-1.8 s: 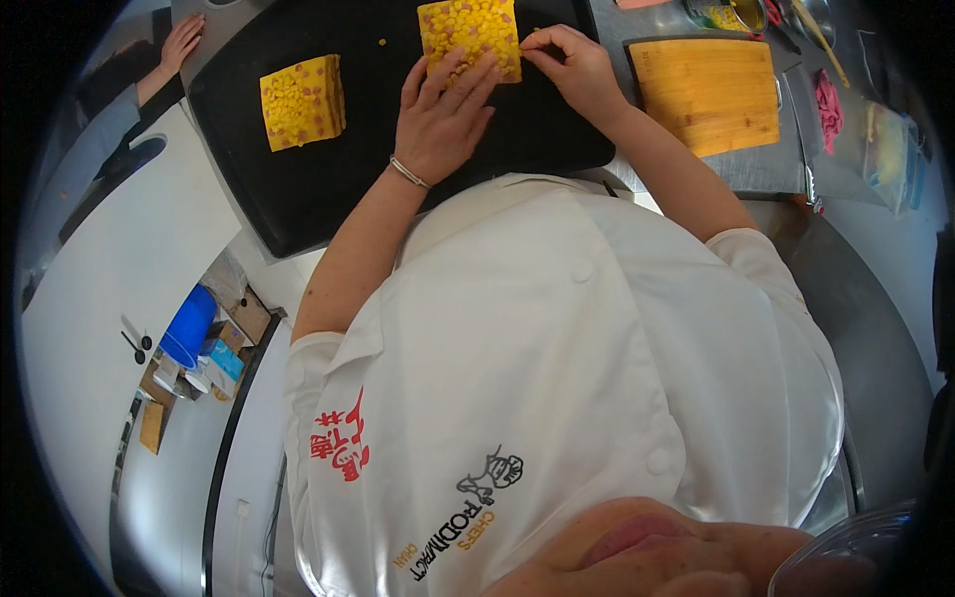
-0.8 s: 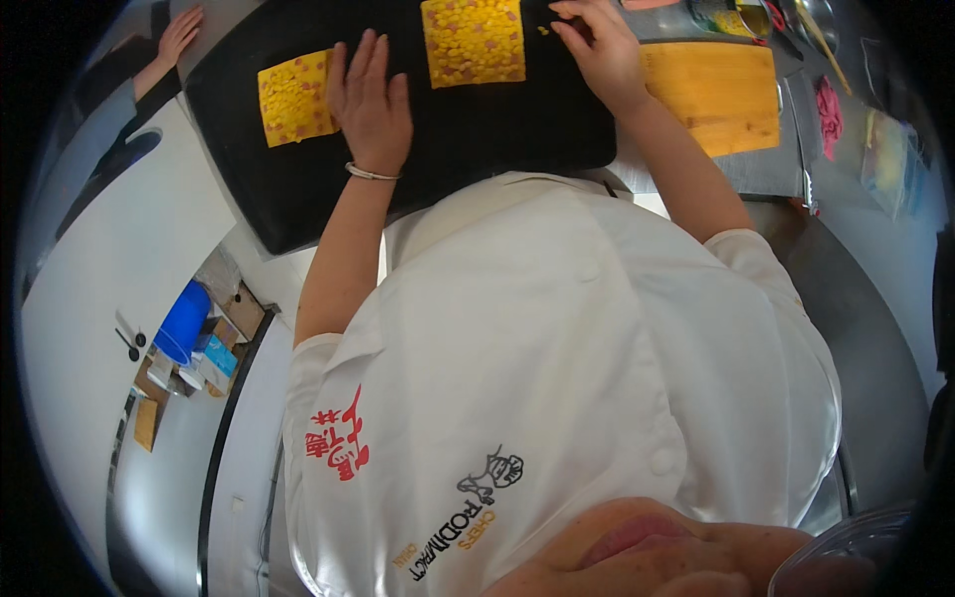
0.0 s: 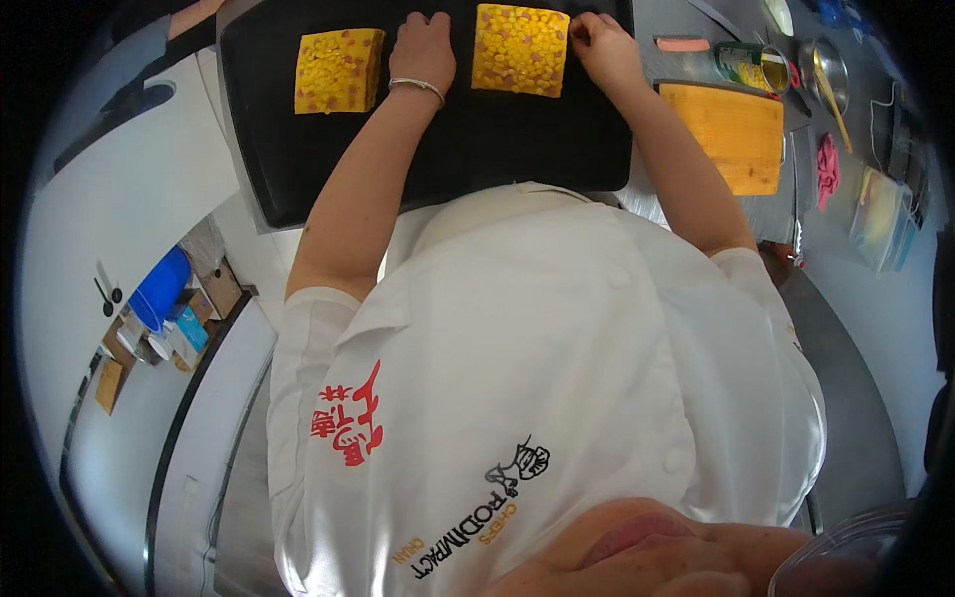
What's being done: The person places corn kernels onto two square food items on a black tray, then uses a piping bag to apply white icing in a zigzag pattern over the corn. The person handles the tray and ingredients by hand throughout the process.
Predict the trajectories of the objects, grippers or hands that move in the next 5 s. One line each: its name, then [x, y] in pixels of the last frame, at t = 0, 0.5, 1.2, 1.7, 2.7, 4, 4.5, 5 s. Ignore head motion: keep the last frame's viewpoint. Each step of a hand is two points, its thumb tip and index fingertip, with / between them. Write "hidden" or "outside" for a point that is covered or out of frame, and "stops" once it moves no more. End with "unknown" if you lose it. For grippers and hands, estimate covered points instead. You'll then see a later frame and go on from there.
left hand: [441, 38]/[441, 22] [474, 62]/[473, 55] [489, 84]/[500, 64] [506, 60]/[493, 51] [499, 61]/[486, 51] [508, 103]/[518, 62] [529, 109]/[540, 56] [494, 46]/[489, 5]
right hand: [575, 38]/[578, 28] [553, 47]/[551, 33] [546, 37]/[543, 29] outside outside [572, 79]/[561, 57] [585, 68]/[568, 42] [559, 16]/[560, 15]

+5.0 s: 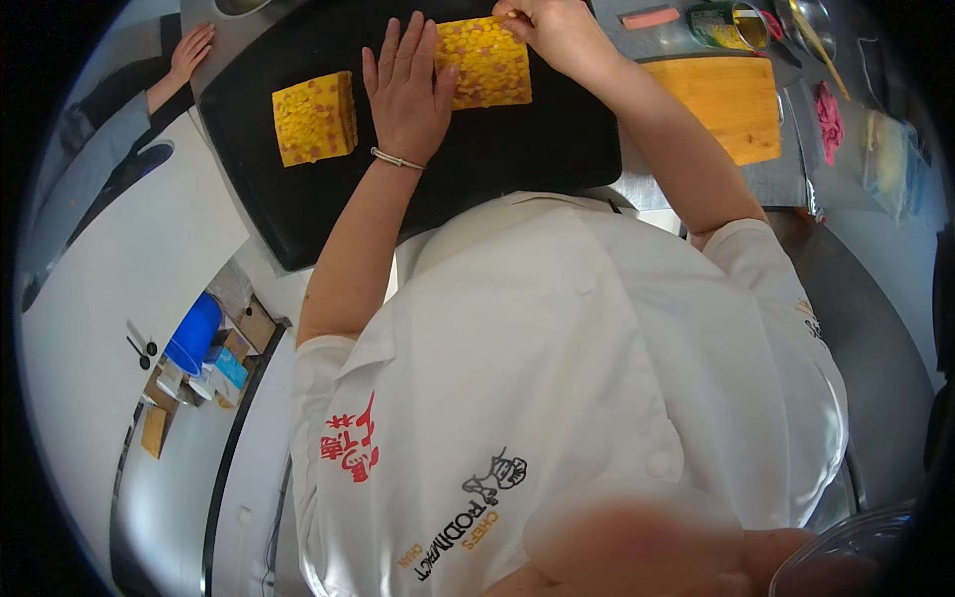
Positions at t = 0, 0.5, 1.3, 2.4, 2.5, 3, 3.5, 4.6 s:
left hand: [455, 66]/[439, 25] [482, 88]/[473, 43] [472, 112]/[473, 81] [478, 81]/[466, 37] [469, 75]/[467, 32] [499, 92]/[491, 40] [528, 82]/[522, 24] [519, 134]/[515, 72]
right hand: [513, 19]/[512, 18] [530, 37]/[528, 32] [535, 71]/[531, 66] [547, 67]/[542, 61] [548, 68]/[543, 61] [549, 69]/[544, 64] [565, 73]/[562, 69] [556, 71]/[552, 66]

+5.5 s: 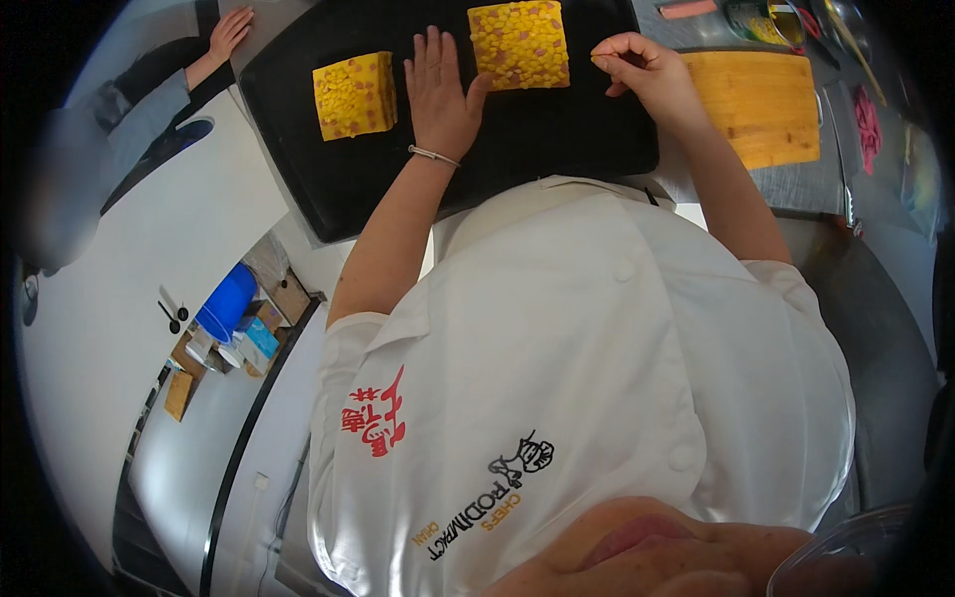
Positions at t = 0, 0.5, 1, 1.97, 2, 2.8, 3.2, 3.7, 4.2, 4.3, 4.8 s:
left hand: [493, 75]/[455, 31] [511, 85]/[482, 33] [528, 72]/[509, 23] [557, 93]/[557, 39] [559, 97]/[560, 41] [485, 76]/[449, 28] [448, 121]/[413, 85] [371, 178]/[337, 144] [302, 169]/[290, 149] [299, 168]/[291, 149] [326, 110]/[325, 89]
right hand: [597, 57]/[591, 53] [593, 58]/[589, 53] [585, 42]/[581, 38] [601, 55]/[596, 50] [601, 56]/[597, 51] [612, 63]/[608, 58] [620, 84]/[616, 81] [486, 127]/[487, 126] [444, 136]/[453, 128] [423, 120]/[431, 112] [363, 82]/[358, 69]

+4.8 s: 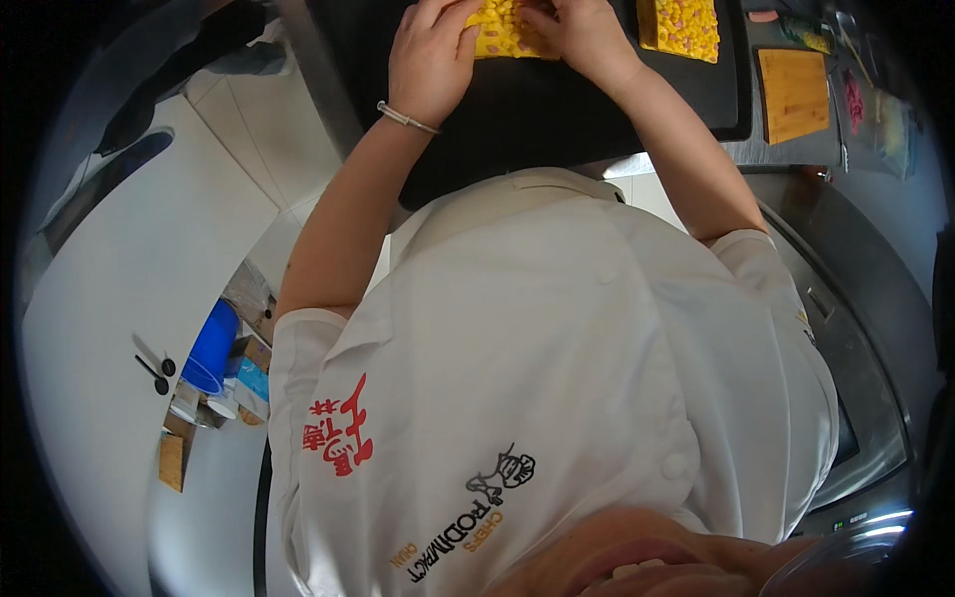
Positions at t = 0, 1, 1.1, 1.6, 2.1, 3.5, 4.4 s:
left hand: [468, 28]/[475, 2] [488, 12]/outside [480, 11]/outside [453, 7]/outside [450, 5]/outside outside [478, 12]/outside
right hand: [531, 6]/outside [540, 1]/outside outside outside outside outside outside

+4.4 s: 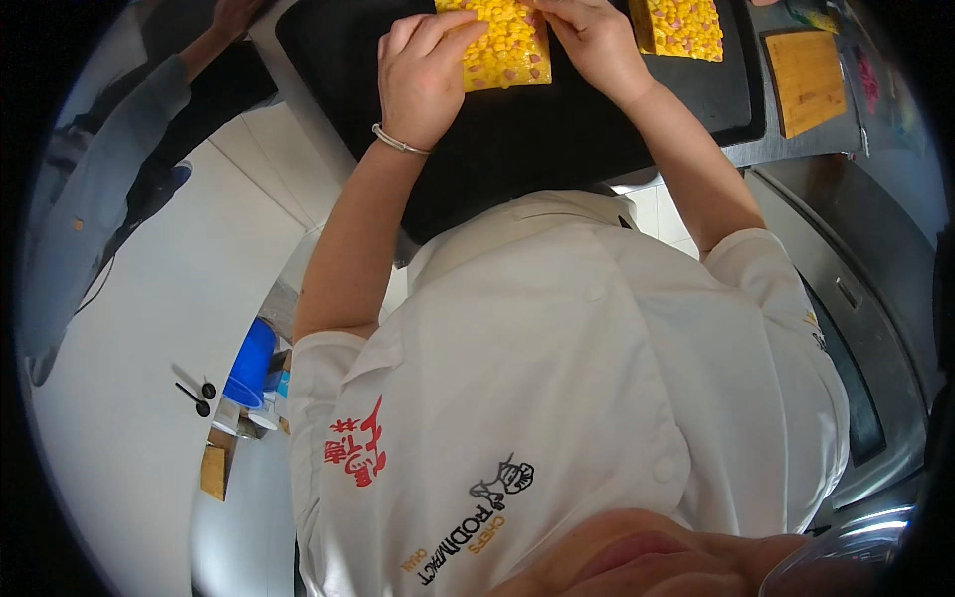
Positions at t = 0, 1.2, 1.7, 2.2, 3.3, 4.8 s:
left hand: [459, 43]/[480, 26] [442, 40]/[458, 21] [441, 41]/[457, 23] [447, 39]/[461, 21] [507, 65]/[509, 40] [462, 67]/[468, 40]
right hand: [547, 14]/outside [519, 24]/outside [505, 32]/[497, 17] outside [546, 19]/[546, 9] [546, 51]/[527, 29]

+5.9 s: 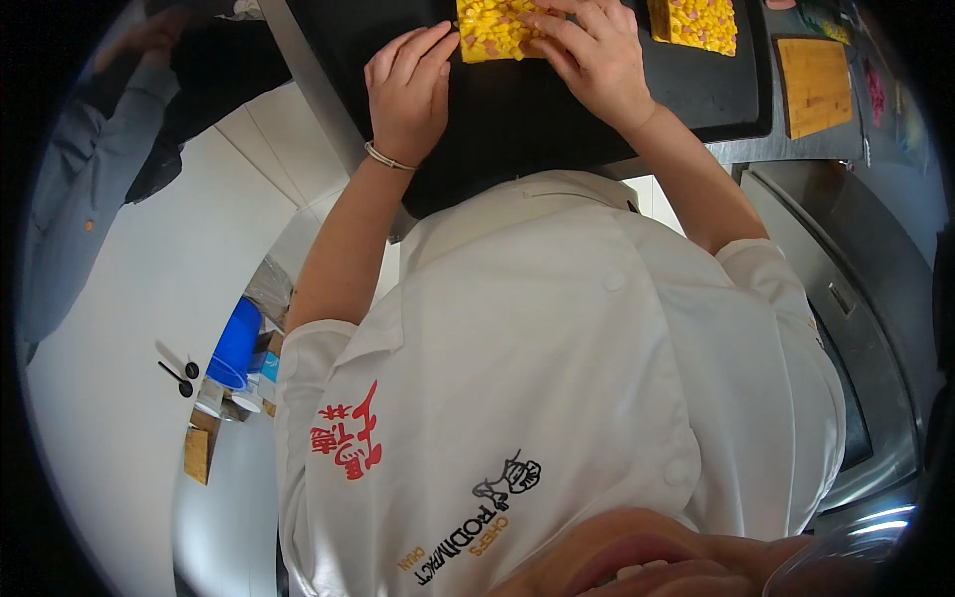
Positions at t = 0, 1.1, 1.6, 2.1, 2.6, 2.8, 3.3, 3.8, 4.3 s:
yellow corn kernel: hidden hidden hidden hidden [444, 50] [444, 50] [430, 41] [419, 33] hidden
left hand: [448, 59]/[458, 39] [524, 87]/[520, 41] [522, 90]/[529, 48] [509, 47]/[486, 0] [429, 43]/[419, 16] [416, 46]/[410, 27] [442, 29]/[443, 15] [410, 41]/[402, 35] [461, 26]/[457, 19]
right hand: [535, 56]/[529, 22] [549, 65]/[547, 36] [566, 76]/[553, 51] [567, 64]/[562, 32] [540, 89]/[532, 57] [528, 90]/[516, 59] [565, 91]/[564, 68] [571, 83]/[566, 62] [574, 80]/[567, 62]

